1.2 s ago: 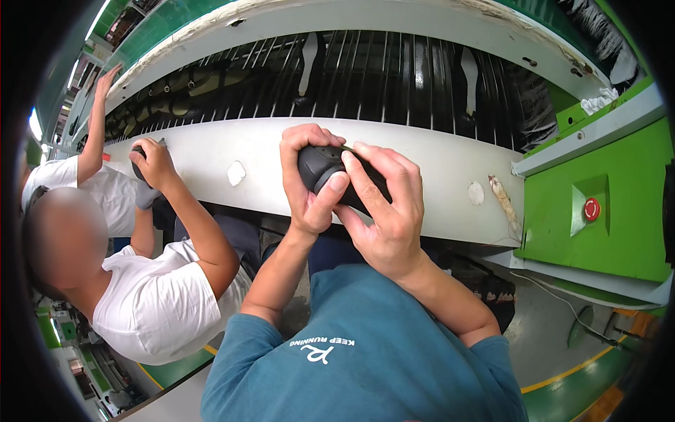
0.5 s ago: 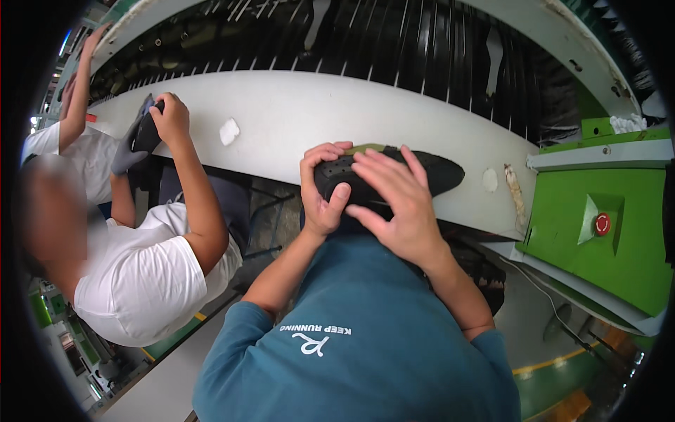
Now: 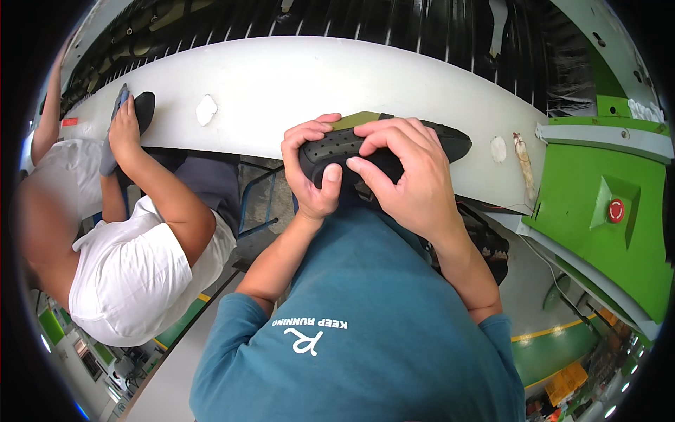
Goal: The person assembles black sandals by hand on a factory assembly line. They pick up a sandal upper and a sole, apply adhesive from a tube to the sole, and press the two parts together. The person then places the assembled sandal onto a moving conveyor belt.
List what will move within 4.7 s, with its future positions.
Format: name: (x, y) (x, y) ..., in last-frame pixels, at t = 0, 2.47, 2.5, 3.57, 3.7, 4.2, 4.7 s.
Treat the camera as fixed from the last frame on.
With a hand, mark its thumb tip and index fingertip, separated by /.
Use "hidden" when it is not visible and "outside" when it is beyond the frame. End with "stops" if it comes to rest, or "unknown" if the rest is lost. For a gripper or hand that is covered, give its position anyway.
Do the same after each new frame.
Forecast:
black sandal with sole on green last: (374, 151) (390, 127) (390, 126) (409, 120) (410, 119) (415, 120) (421, 123)
left hand: (342, 167)/(317, 132) (357, 155)/(348, 123) (358, 153)/(349, 122) (386, 133)/(368, 112) (389, 133)/(368, 114) (395, 133)/(370, 115) (401, 139)/(367, 121)
right hand: (357, 164)/(375, 153) (402, 152)/(427, 139) (401, 151)/(426, 140) (420, 141)/(439, 135) (419, 139)/(438, 134) (417, 135)/(439, 131) (423, 137)/(453, 128)

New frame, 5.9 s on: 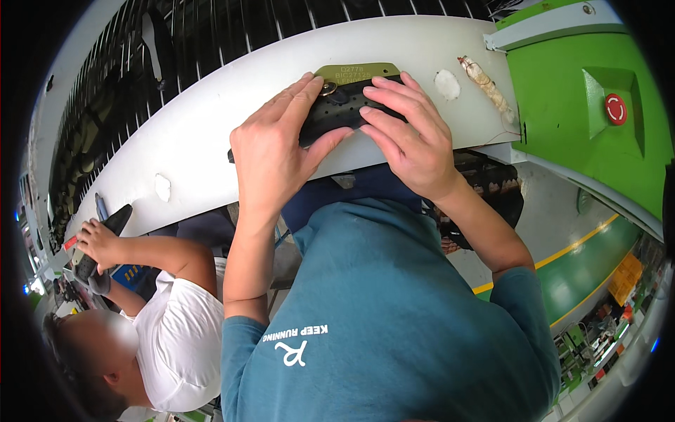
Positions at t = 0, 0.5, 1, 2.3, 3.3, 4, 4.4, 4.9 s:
black sandal with sole on green last: (332, 109) (325, 110) (315, 99) (315, 88) (324, 105) (277, 155) (202, 216) (192, 223)
left hand: (343, 131)/(318, 79) (329, 133)/(312, 76) (321, 121)/(306, 69) (323, 98)/(299, 65) (330, 129)/(288, 98) (331, 191)/(233, 107) (314, 217)/(149, 146) (287, 218)/(160, 155)
right hand: (367, 123)/(367, 109) (354, 129)/(340, 115) (340, 120)/(336, 115) (340, 105)/(338, 52) (348, 140)/(339, 78) (275, 213)/(242, 138) (183, 196)/(126, 171) (128, 246)/(134, 207)

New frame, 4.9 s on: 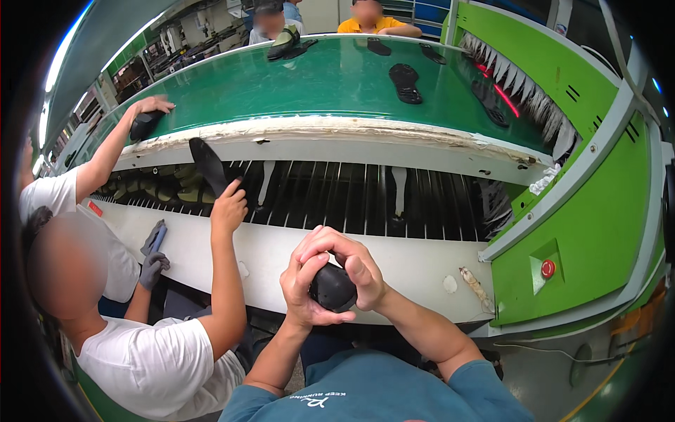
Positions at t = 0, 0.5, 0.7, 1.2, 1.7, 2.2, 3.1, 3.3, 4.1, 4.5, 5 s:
black sandal with sole on green last: (332, 286) (329, 296) (332, 303) (326, 309) (314, 287) (329, 281) (157, 116) (180, 104) (233, 83) stops
left hand: (360, 316)/(325, 253) (359, 327)/(316, 268) (362, 335)/(320, 278) (356, 335)/(316, 282) (322, 313)/(282, 276) (316, 304)/(287, 286) (144, 211)/(99, 198) unknown
right hand: (351, 263)/(308, 261) (320, 282)/(304, 274) (323, 294)/(307, 285) (318, 300)/(301, 284) (435, 148)/(440, 137) (211, 50)/outside (448, 112)/(456, 102) (449, 113)/(459, 105) (456, 109)/(464, 108) stops

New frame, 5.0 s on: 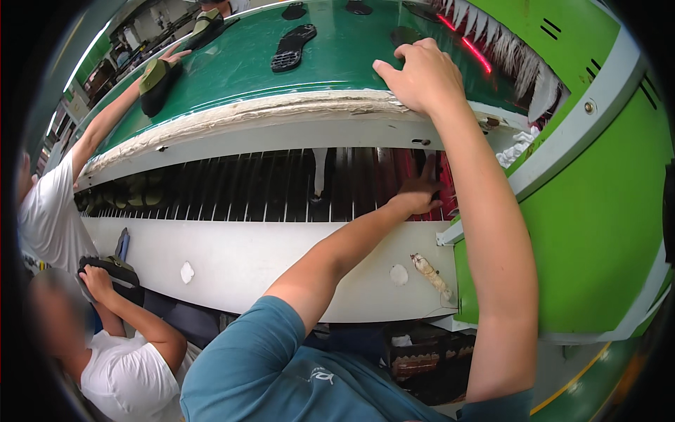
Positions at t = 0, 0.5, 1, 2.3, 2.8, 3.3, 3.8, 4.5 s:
black sandal upper with white underside on green last: (427, 172) (386, 180) (277, 256) (279, 259) (273, 266) (265, 277) (265, 277) (277, 270)
black rubber sole: (406, 39) (406, 39) (406, 39) (370, 60) (224, 264) (255, 279) (337, 316) (341, 312)
left hand: (439, 205)/(444, 189) (377, 178)/(378, 171) (291, 299)/(293, 290) (294, 262)/(295, 241) (197, 230)/(247, 192) (227, 264)/(272, 218) (338, 327)/(347, 275) (291, 245)/(289, 221)
right hand: (381, 65)/(404, 57) (377, 63)/(393, 56) (383, 63)/(396, 58) (402, 71)/(418, 67) (305, 305)/(315, 319) (308, 329)/(319, 325) (314, 325)/(350, 286) (359, 302)/(344, 299)

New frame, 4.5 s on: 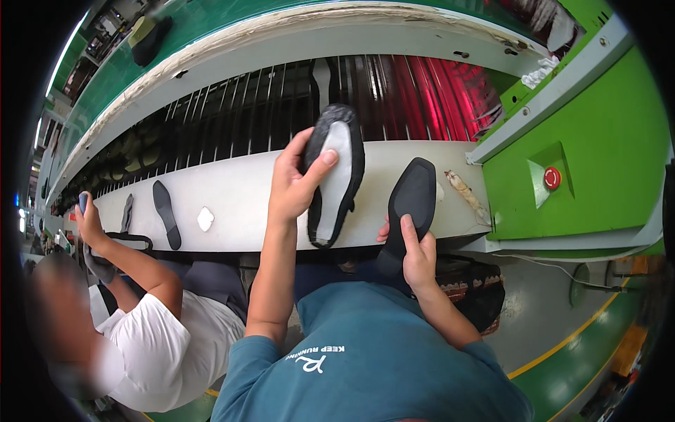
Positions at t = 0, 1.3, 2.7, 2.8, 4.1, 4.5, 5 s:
black sandal upper with white underside on green last: (333, 176) (283, 203) (235, 205) (235, 201) (262, 174) (278, 181) (301, 209)
black rubber sole: (408, 214) (350, 223) stops
tape-wrapped adhesive applicator tool: (466, 195) (469, 189) (439, 196) (437, 188) (399, 137) (335, 103) (363, 104)
left hand: (339, 156)/(331, 135) (314, 177)/(321, 150) (347, 205)/(338, 173) (345, 202)/(336, 172) (356, 177)/(351, 146) (347, 177)/(348, 151) (344, 173)/(338, 145)
right hand: (407, 216)/(388, 218) (461, 187)/(467, 175) (553, 253)/(409, 209) (551, 247)/(401, 203) (561, 150)/(388, 135) (518, 98)/(389, 116) (550, 82)/(430, 103)

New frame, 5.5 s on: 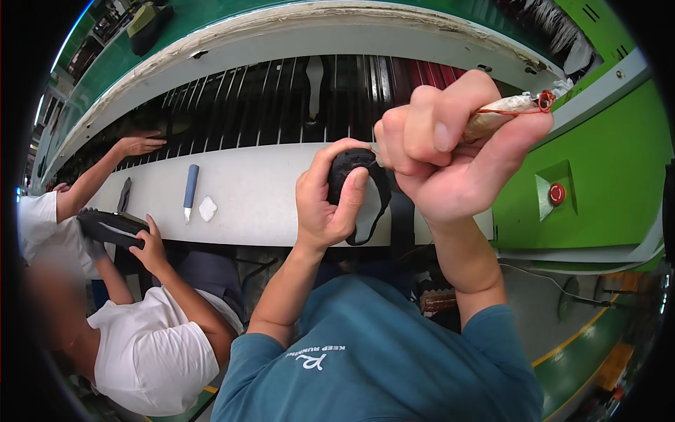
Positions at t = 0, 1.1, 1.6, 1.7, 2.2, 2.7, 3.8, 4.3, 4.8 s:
black rubber sole: (402, 211) (402, 211) (413, 207) (418, 211) (402, 226) (386, 224) (384, 221) (391, 224) (391, 226)
tape-wrapped adhesive applicator tool: (459, 127) (477, 195) stops
left hand: (364, 172)/(358, 145) (354, 164)/(349, 139) (359, 164)/(354, 134) (359, 166)/(357, 140) (311, 175)/(363, 148) (281, 194)/(368, 154) (278, 194)/(366, 157) (330, 190)/(370, 161) (366, 198)/(372, 165)
right hand: (558, 128)/(447, 133) (458, 187)/(472, 174) (391, 193)/(415, 168) (395, 181)/(408, 167) (394, 199)/(388, 210) (381, 203)/(377, 218) (377, 206)/(373, 219) (379, 208)/(379, 221) (379, 215)/(380, 226)

